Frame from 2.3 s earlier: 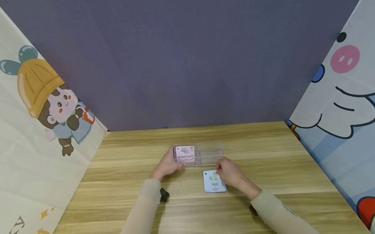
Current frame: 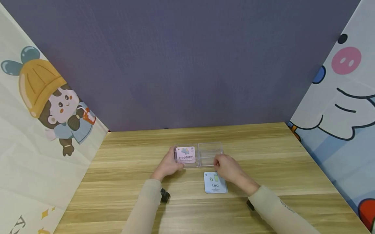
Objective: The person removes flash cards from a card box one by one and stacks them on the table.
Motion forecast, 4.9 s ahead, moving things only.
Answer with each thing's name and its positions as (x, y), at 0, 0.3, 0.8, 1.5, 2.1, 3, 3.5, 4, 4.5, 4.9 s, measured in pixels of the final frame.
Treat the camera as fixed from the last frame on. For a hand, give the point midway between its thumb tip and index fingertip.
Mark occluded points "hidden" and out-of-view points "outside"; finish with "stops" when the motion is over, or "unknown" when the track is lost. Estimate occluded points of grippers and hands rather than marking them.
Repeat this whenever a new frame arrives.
right hand: (217, 168) (216, 165) (212, 160) (208, 155) (205, 151) (201, 148) (199, 147) (197, 146) (194, 147) (193, 148)

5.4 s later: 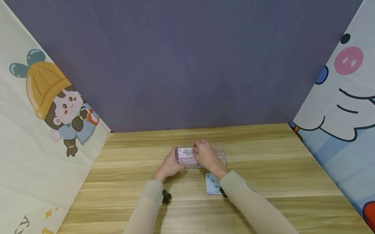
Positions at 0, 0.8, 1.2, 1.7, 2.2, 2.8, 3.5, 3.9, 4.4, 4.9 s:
pink elephant flash card: (187, 156) (188, 155) (188, 154) (189, 152) (190, 150) (192, 150) (193, 150) (195, 150) (196, 150) (198, 151)
right hand: (195, 150) (194, 151) (195, 148) (195, 146) (196, 143) (199, 143) (201, 142) (203, 142) (204, 142) (206, 143)

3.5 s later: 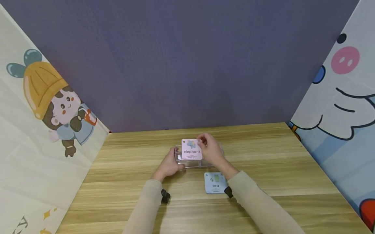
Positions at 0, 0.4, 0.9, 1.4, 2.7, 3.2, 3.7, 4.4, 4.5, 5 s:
pink elephant flash card: (192, 150) (193, 150) (195, 150) (196, 151) (202, 154) (205, 156) (208, 159) (212, 162) (212, 163) (215, 165)
right hand: (200, 141) (201, 141) (202, 142) (204, 143) (211, 146) (214, 148) (217, 151) (220, 154) (220, 154) (223, 156)

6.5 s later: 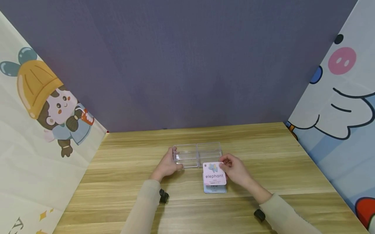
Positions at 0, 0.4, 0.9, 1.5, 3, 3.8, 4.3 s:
pink elephant flash card: (214, 174) (214, 175) (214, 178) (214, 179) (214, 181) stops
right hand: (222, 165) (222, 167) (221, 169) (220, 171) (219, 173) stops

